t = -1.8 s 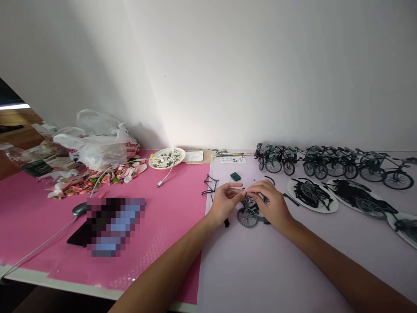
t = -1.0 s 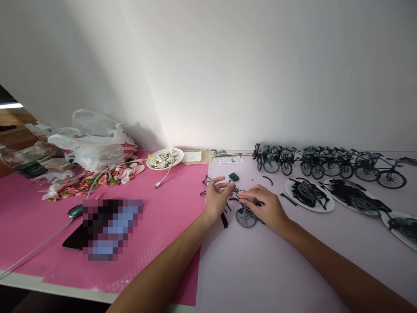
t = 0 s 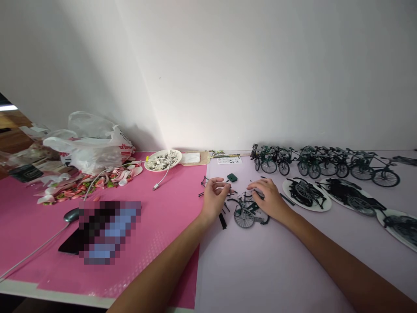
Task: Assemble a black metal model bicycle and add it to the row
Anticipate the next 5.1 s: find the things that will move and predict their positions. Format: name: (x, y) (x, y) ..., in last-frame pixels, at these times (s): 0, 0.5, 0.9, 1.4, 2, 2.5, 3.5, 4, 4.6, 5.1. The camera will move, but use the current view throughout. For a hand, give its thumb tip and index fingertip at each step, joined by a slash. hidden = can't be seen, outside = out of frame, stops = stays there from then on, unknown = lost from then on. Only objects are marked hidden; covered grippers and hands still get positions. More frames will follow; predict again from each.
left hand: (233, 182)/(222, 181) (235, 184)/(224, 183) (235, 185)/(225, 183) (236, 186)/(226, 184) (237, 188)/(228, 186) (235, 189)/(229, 187) stops
right hand: (253, 192)/(247, 192) (249, 194)/(243, 194) (251, 189)/(246, 188) (254, 191)/(248, 191) (250, 193)/(246, 196) (251, 192)/(245, 190) (250, 192)/(245, 191) (249, 193)/(243, 194) (247, 193)/(246, 197) (242, 196)/(246, 190)

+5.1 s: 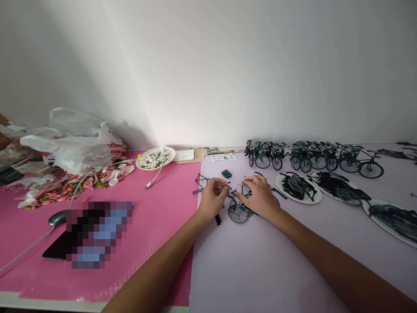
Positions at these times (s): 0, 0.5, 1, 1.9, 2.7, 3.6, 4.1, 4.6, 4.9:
small black bicycle crank piece: (229, 190) (230, 190) (230, 189) (236, 189) (235, 188) (233, 190) (231, 191) (220, 185) (219, 183)
left hand: (229, 187)/(225, 185) (231, 187)/(226, 185) (229, 186)/(224, 185) (237, 191)/(231, 185) (238, 190)/(231, 185) (232, 189)/(229, 182) (234, 192)/(230, 177) (222, 182)/(215, 172) (220, 180)/(213, 172)
right hand: (237, 192)/(240, 186) (237, 192)/(241, 184) (237, 187)/(235, 190) (242, 185)/(238, 188) (237, 189)/(234, 186) (230, 199)/(231, 184) (230, 199)/(229, 185) (232, 198)/(232, 191) (235, 205)/(229, 192)

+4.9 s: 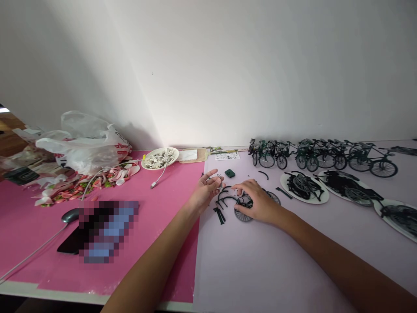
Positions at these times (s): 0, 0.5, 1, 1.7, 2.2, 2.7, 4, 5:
small black bicycle crank piece: (222, 183) (220, 182) (212, 178) (213, 179) (215, 180) (216, 181) (220, 181) (225, 184)
black spoked model wheel: (244, 211) (250, 203) (252, 203) (254, 199) stops
tiny black pedal piece: hidden hidden hidden hidden (246, 207) hidden (251, 209) (242, 191)
left hand: (223, 179)/(216, 171) (222, 179)/(216, 172) (213, 174)/(207, 167) (215, 173)/(209, 170) (217, 175)/(209, 171) (218, 175)/(208, 171) (222, 177)/(213, 175) (230, 183)/(220, 178)
right hand: (238, 204)/(232, 191) (249, 196)/(236, 193) (253, 188)/(246, 190) (245, 185)/(244, 185) (256, 183)/(251, 181) (255, 183)/(254, 184) (250, 209)/(254, 213) (246, 190)/(245, 197)

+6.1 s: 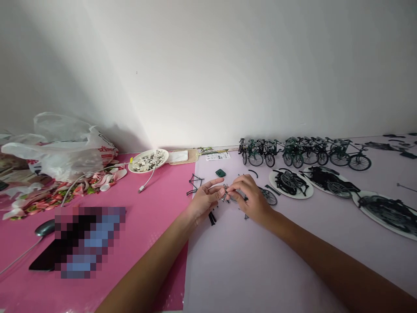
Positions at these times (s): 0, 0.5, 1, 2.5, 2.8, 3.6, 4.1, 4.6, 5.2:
left hand: (227, 189)/(224, 181) (227, 190)/(225, 181) (228, 191)/(225, 183) (230, 194)/(226, 184) (232, 195)/(227, 186) (231, 197)/(228, 187) (226, 191)/(224, 181) (226, 191)/(223, 183) (223, 189)/(220, 180)
right hand: (231, 190)/(228, 194) (230, 191)/(229, 194) (229, 191)/(232, 192) (230, 191)/(233, 193) (231, 193)/(232, 192) (228, 193)/(230, 190) (224, 203)/(226, 183) (223, 200)/(224, 184) (227, 196)/(225, 183)

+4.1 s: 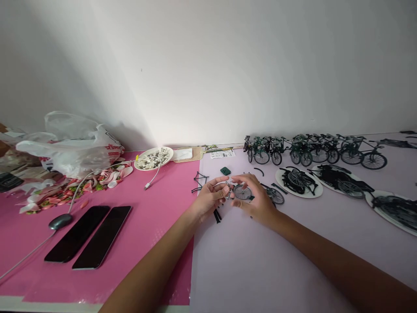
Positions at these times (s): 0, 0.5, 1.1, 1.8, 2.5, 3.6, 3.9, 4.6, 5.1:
small black bicycle crank piece: (230, 188) (230, 188) (228, 186) (213, 184) (216, 183) (218, 185) (219, 186) stops
thin black metal rod piece: (219, 216) (219, 216) (219, 216) (219, 216) (217, 210) (229, 186) (229, 186) (234, 189) (234, 186)
black strut with flared ends: (216, 217) (216, 217) (216, 217) (216, 217) (222, 212) (224, 210) stops
left hand: (232, 189)/(229, 179) (232, 189)/(229, 181) (229, 187)/(225, 178) (215, 176)/(210, 171) (219, 180)/(213, 173) (220, 182)/(216, 174) (222, 183)/(219, 175) stops
right hand: (230, 201)/(231, 181) (229, 198)/(230, 182) (233, 194)/(230, 181) (225, 214)/(217, 207) (227, 205)/(221, 207) (236, 187)/(233, 191) (236, 187)/(233, 191) (238, 185)/(238, 197) (236, 187)/(233, 188)

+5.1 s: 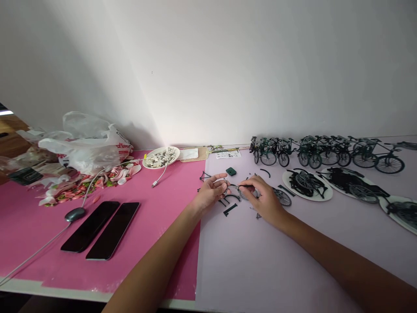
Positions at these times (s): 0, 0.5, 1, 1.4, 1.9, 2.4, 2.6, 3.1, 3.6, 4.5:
left hand: (230, 185)/(227, 176) (231, 187)/(228, 178) (232, 187)/(227, 178) (233, 188)/(228, 179) (233, 187)/(228, 177) (233, 189)/(229, 179) (236, 190)/(232, 180) (232, 187)/(223, 182) (234, 191)/(218, 186) (232, 185)/(220, 182)
right hand: (242, 187)/(239, 188) (242, 186)/(246, 199) (241, 190)/(243, 193) (241, 188)/(250, 199) (240, 189)/(246, 196) (240, 186)/(249, 199) (242, 183)/(252, 205) (240, 188)/(246, 195) (240, 186)/(248, 198) (240, 190)/(241, 193)

